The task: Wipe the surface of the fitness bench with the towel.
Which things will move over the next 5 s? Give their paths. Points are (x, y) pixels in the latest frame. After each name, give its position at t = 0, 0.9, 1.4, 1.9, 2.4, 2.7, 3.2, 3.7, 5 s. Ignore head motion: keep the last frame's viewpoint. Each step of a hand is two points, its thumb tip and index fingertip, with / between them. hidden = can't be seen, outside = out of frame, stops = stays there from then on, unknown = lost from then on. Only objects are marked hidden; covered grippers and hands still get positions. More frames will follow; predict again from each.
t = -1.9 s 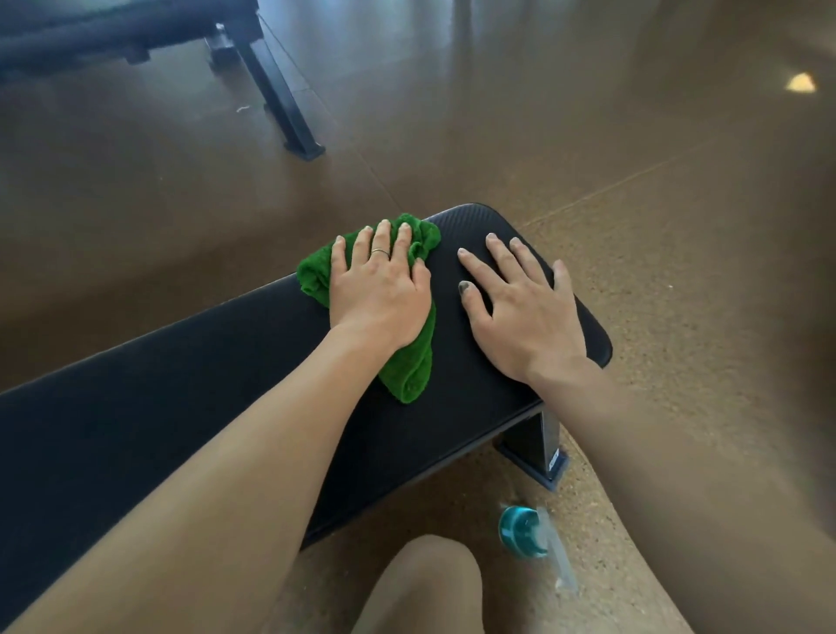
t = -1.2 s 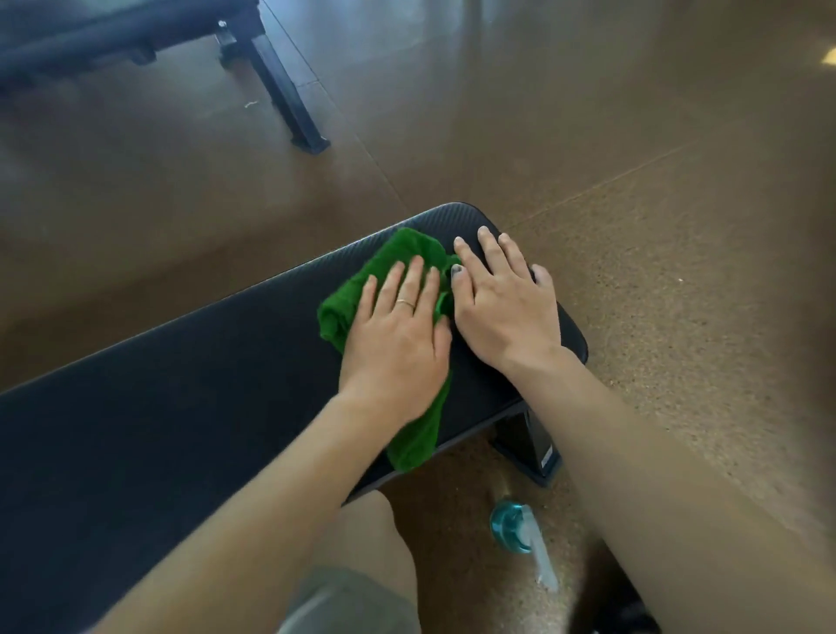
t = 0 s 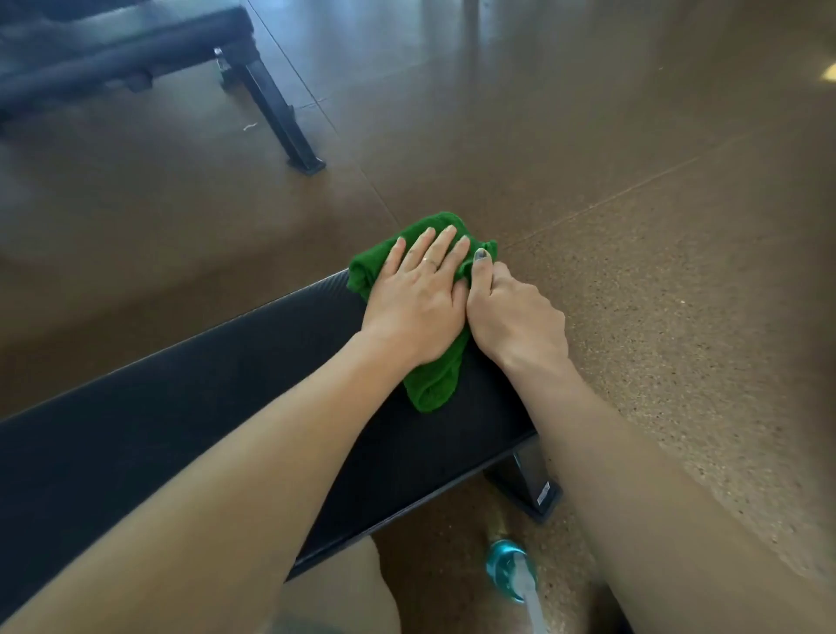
green towel: (426, 294) (351, 364) (372, 357) (387, 314) (434, 301) (483, 374) (477, 381) (466, 439) (482, 418)
left hand: (464, 273)/(463, 233) (392, 339)/(387, 290) (413, 345)/(401, 295) (428, 299)/(414, 253) (476, 283)/(466, 241) (542, 423)/(543, 358) (550, 437)/(552, 369) (355, 406)/(357, 361) (326, 427)/(317, 395)
right hand: (488, 253)/(485, 270) (485, 266)/(490, 284) (485, 265)/(490, 286) (494, 260)/(488, 272) (535, 265)/(510, 284) (571, 291)/(527, 310) (552, 308)/(541, 277) (429, 448)/(472, 389) (468, 396)/(476, 361)

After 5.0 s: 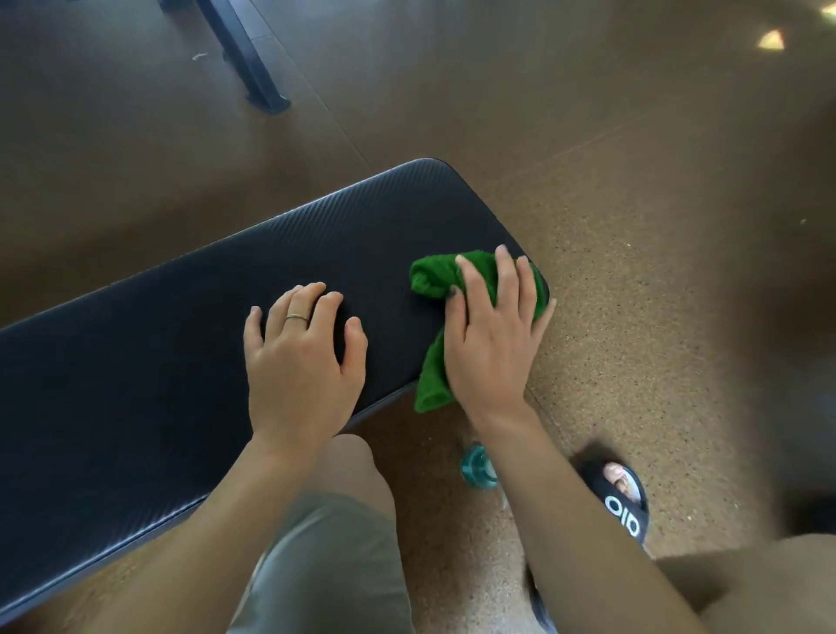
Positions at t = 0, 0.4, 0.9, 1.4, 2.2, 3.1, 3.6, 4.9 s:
green towel: (475, 314) (427, 334) (463, 293) (456, 316) (462, 318) (454, 177) (421, 313) (260, 321)
left hand: (343, 320)/(329, 299) (329, 314)/(330, 297) (323, 313)/(329, 298) (321, 311)/(325, 293) (330, 309)/(332, 294) (339, 310)/(335, 298) (308, 304)/(324, 292) (178, 365)/(192, 360)
right hand: (465, 294)/(469, 268) (402, 324)/(408, 294) (458, 260)/(460, 240) (441, 297)/(450, 274) (462, 317)/(469, 293) (465, 151)/(475, 158) (423, 306)/(432, 310) (247, 339)/(237, 317)

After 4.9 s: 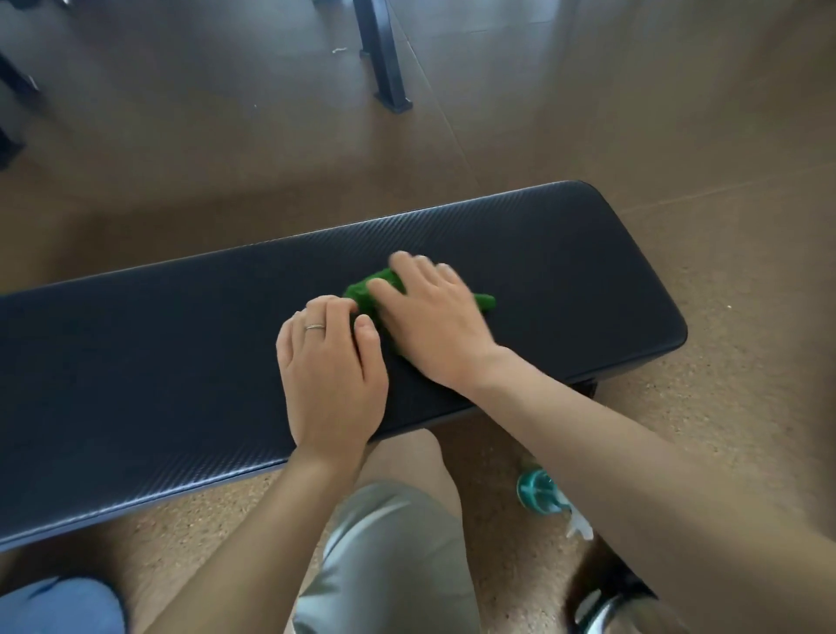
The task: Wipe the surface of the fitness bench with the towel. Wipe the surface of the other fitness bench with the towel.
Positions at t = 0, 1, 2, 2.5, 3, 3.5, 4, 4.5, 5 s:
green towel: (408, 298) (346, 354) (835, 96) hidden hidden hidden outside outside outside
left hand: (348, 320)/(351, 319) (235, 280)/(253, 261) outside/(821, 45) unknown
right hand: (392, 312)/(389, 291) (308, 371)/(305, 339) outside/(797, 75) unknown

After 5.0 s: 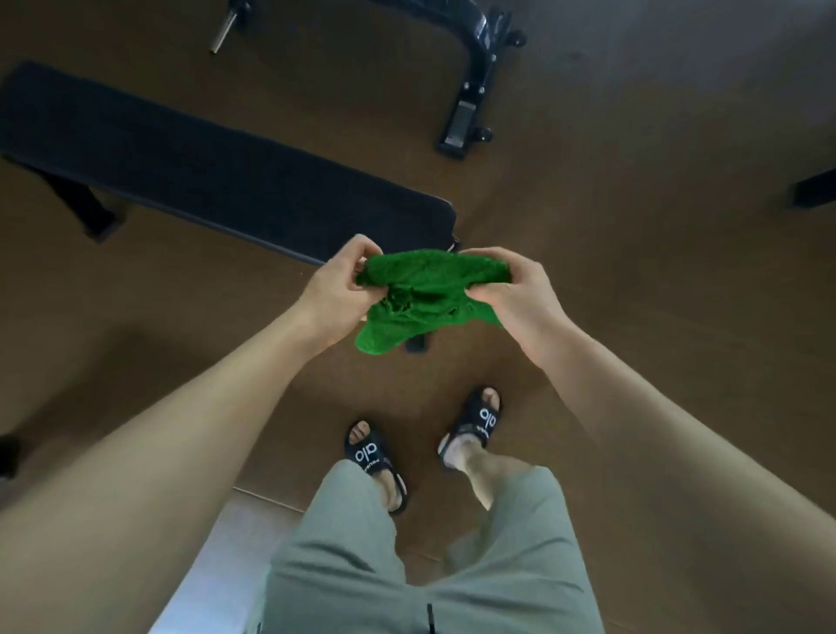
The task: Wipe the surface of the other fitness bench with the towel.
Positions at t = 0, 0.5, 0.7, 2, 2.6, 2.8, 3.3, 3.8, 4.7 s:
green towel: (425, 293) (397, 244) (397, 244) (420, 217) (421, 216) (421, 221) (427, 204) (422, 228) (432, 227)
left hand: (382, 288)/(385, 272) (345, 265)/(357, 256) (350, 233)/(342, 230) stops
right hand: (472, 293)/(456, 260) (443, 274)/(422, 264) (394, 253)/(387, 240) (406, 212)/(413, 193) (407, 212)/(417, 194) (405, 214)/(419, 197) (419, 200)/(433, 185) (414, 226)/(434, 209) (431, 220)/(456, 212)

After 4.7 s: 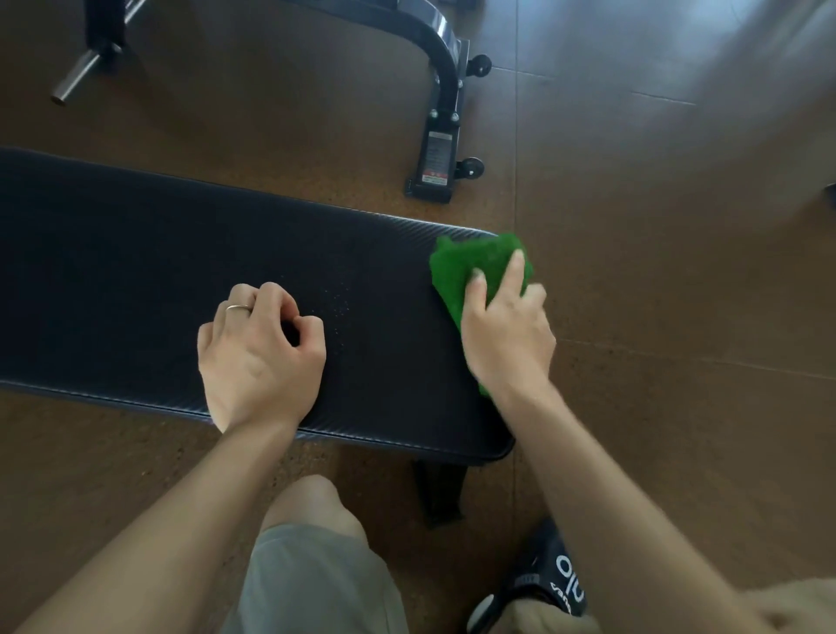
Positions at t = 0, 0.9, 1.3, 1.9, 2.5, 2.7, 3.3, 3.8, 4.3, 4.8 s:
green towel: (481, 290) (416, 254) (468, 268) (375, 388) (431, 406) (351, 384) (342, 377) (331, 358) (316, 239) (358, 252)
left hand: (297, 316)/(291, 325) (299, 320)/(292, 328) (301, 317)/(293, 327) (278, 308)/(288, 318) (171, 313)/(189, 316) (181, 323)/(198, 321) (188, 326)/(199, 325) (191, 333)/(195, 329) stops
right hand: (482, 274)/(522, 253) (388, 223)/(399, 212) (463, 263)/(491, 235) (341, 435)/(339, 374) (422, 451)/(418, 385) (318, 426)/(317, 352) (297, 375)/(301, 319) (293, 369)/(295, 316) (282, 209)/(301, 193) (329, 219)/(344, 200)

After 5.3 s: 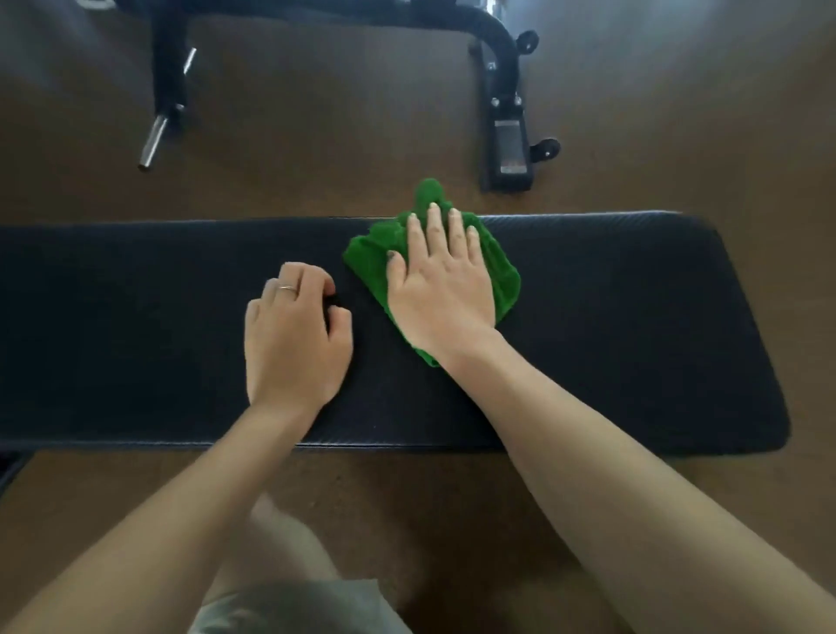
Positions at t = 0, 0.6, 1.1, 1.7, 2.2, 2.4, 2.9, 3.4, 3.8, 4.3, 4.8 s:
green towel: (434, 272) (429, 366) (471, 366) (428, 394) (436, 375) (420, 346) (431, 266) (425, 256) (551, 269) (597, 269) (493, 327)
left hand: (327, 307)/(328, 298) (329, 305)/(332, 300) (328, 307)/(328, 303) (330, 307)/(329, 308) (328, 307)/(326, 307) (323, 308)/(324, 308) (326, 305)/(326, 305) (325, 305)/(326, 304) (324, 304)/(326, 307) (325, 306)/(329, 309) (327, 326)/(330, 311)
right hand: (400, 248)/(422, 209) (390, 367)/(414, 318) (431, 366)/(458, 318) (422, 452)/(410, 379) (402, 414)/(397, 338) (381, 354)/(383, 300) (398, 260)/(402, 221) (396, 252)/(402, 220) (510, 251)/(538, 214) (567, 243)/(585, 209) (456, 323)/(470, 274)

